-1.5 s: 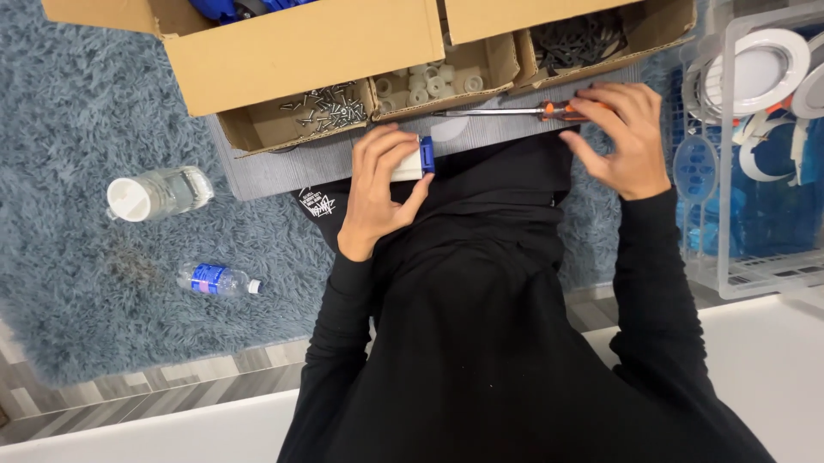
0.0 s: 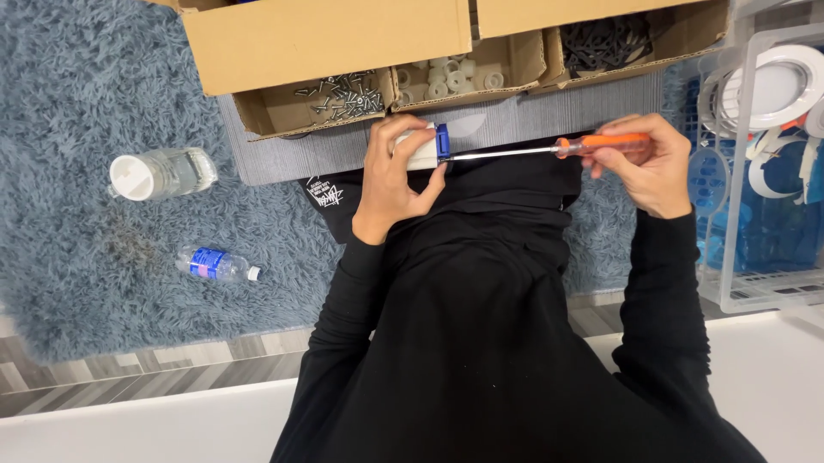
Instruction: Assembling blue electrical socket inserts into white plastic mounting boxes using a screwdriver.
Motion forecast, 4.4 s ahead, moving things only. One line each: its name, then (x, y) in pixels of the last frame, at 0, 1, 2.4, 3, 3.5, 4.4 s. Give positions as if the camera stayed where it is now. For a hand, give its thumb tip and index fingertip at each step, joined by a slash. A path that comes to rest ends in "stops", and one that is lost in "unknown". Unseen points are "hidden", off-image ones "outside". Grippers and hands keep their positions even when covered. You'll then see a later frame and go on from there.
right hand: (598, 155)/(612, 137) (602, 140)/(591, 133) (605, 146)/(609, 127) (602, 145)/(603, 130) (604, 132)/(596, 129) (602, 166)/(615, 139)

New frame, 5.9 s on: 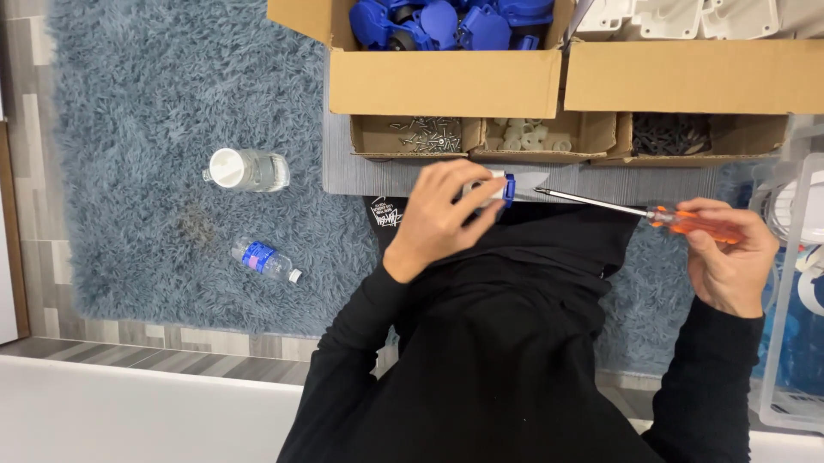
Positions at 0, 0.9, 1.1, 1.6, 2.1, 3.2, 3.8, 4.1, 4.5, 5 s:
orange-handled screwdriver: (658, 216) (643, 231) (636, 228) (626, 226) (621, 229) stops
left hand: (495, 195)/(500, 175) (494, 216)/(509, 199) (495, 214)/(506, 190) (517, 220)/(510, 181) (520, 223)/(510, 182) (517, 223)/(513, 188) stops
right hand: (692, 239)/(711, 219) (697, 236)/(705, 229) (688, 232)/(695, 226) (677, 228)/(683, 222) (658, 241)/(665, 225) (652, 238)/(659, 216) (654, 242)/(661, 221) (655, 228)/(653, 225) (658, 220)/(648, 217) (666, 225)/(652, 220)

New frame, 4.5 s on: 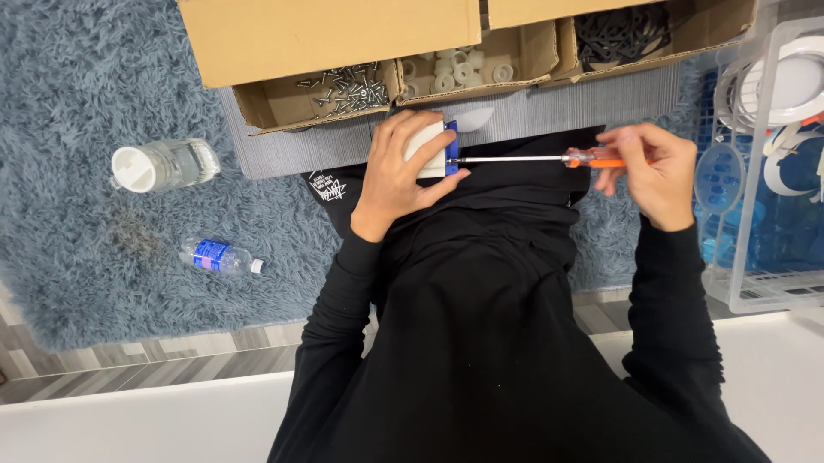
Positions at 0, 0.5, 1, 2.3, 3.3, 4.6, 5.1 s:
orange-handled screwdriver: (573, 158) (576, 160) (575, 159) (581, 151) (597, 156) (597, 137) (590, 141)
left hand: (465, 169)/(452, 133) (463, 168)/(452, 133) (461, 167)/(459, 134) (449, 167)/(458, 139) (438, 162)/(448, 156) (438, 165)/(426, 123) (447, 165)/(434, 142)
right hand: (617, 138)/(606, 137) (625, 142)/(611, 140) (630, 141)/(607, 144) (625, 159)/(619, 139) (640, 161)/(641, 151) (656, 136)/(661, 126) (649, 141)/(655, 127)

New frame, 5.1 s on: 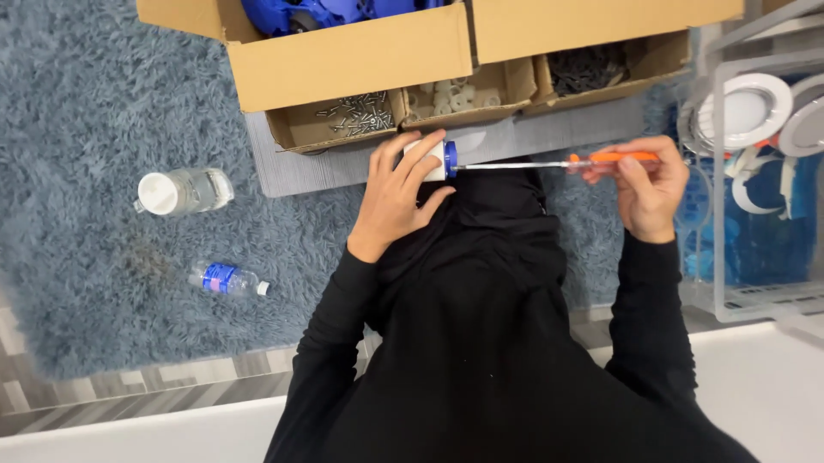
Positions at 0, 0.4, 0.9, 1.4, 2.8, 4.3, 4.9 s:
left hand: (449, 185)/(437, 163) (451, 176)/(446, 158) (454, 176)/(451, 158) (453, 177)/(453, 160) stops
right hand: (626, 162)/(630, 150) (621, 166)/(625, 156) (625, 155)/(611, 159) (599, 180)/(608, 160) (604, 178)/(617, 161) (606, 169)/(600, 149) (605, 176)/(609, 155)

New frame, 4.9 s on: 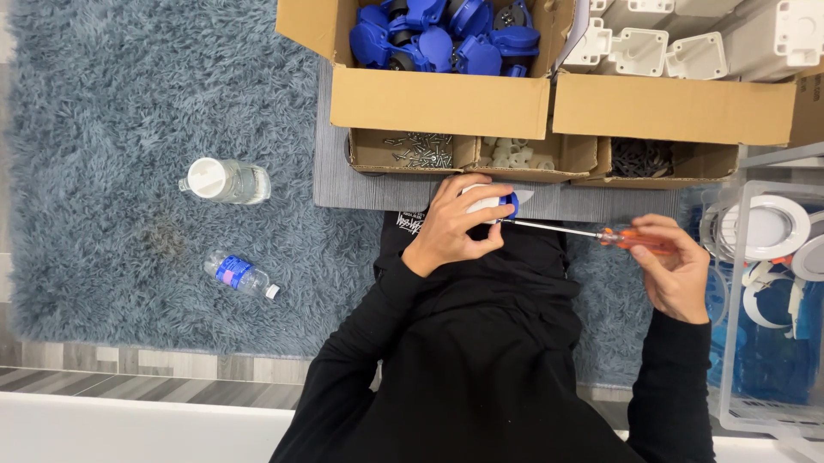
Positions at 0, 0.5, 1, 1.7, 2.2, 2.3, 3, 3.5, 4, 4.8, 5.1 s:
orange-handled screwdriver: (608, 237) (609, 241) (615, 240) (612, 242) (610, 243) (612, 243) (613, 244) (621, 245) (635, 250) (634, 246) (641, 244)
left hand: (495, 223)/(510, 209) (497, 223)/(510, 209) (499, 223)/(510, 209) (499, 223)/(505, 213) (498, 223)/(504, 213) (498, 223)/(504, 212) (497, 220)/(503, 209) (503, 221)/(505, 216) (507, 228)/(512, 228) (485, 218)/(488, 205) (506, 228)/(496, 187)
right hand: (633, 253)/(641, 234) (642, 242)/(639, 233) (642, 256)/(649, 245) (641, 258)/(647, 247) (643, 249)/(639, 237) (642, 253)/(642, 239) (645, 257)/(644, 241) (655, 263)/(658, 245) (669, 270)/(676, 253) (659, 273)/(678, 251) (686, 257)/(696, 245)

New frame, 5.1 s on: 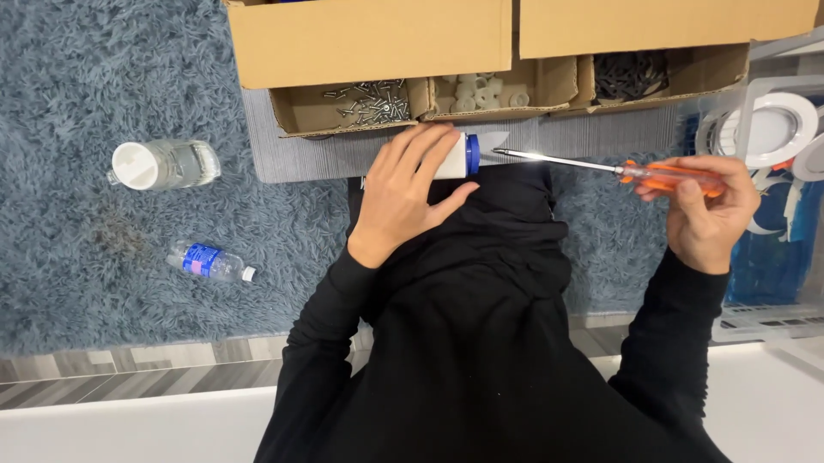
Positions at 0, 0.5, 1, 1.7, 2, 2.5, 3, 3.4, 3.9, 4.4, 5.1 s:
orange-handled screwdriver: (628, 171) (619, 176) (610, 176) (596, 176) (592, 179) (585, 178) (585, 176) (583, 178) (587, 172) (585, 177) (586, 180)
left hand: (474, 177)/(455, 131) (463, 175)/(466, 138) (461, 172)/(470, 160) (472, 174)/(472, 158) (471, 174)/(474, 158) (469, 174)/(479, 159) stops
right hand: (679, 181)/(691, 165) (680, 179)/(684, 167) (668, 178)/(675, 167) (649, 173)/(652, 165) (643, 173)/(634, 170) (621, 196)/(633, 175) (622, 185)/(638, 157) (628, 161)/(616, 155) (620, 186)/(641, 159) (623, 168)/(625, 159) (627, 163)/(619, 165)

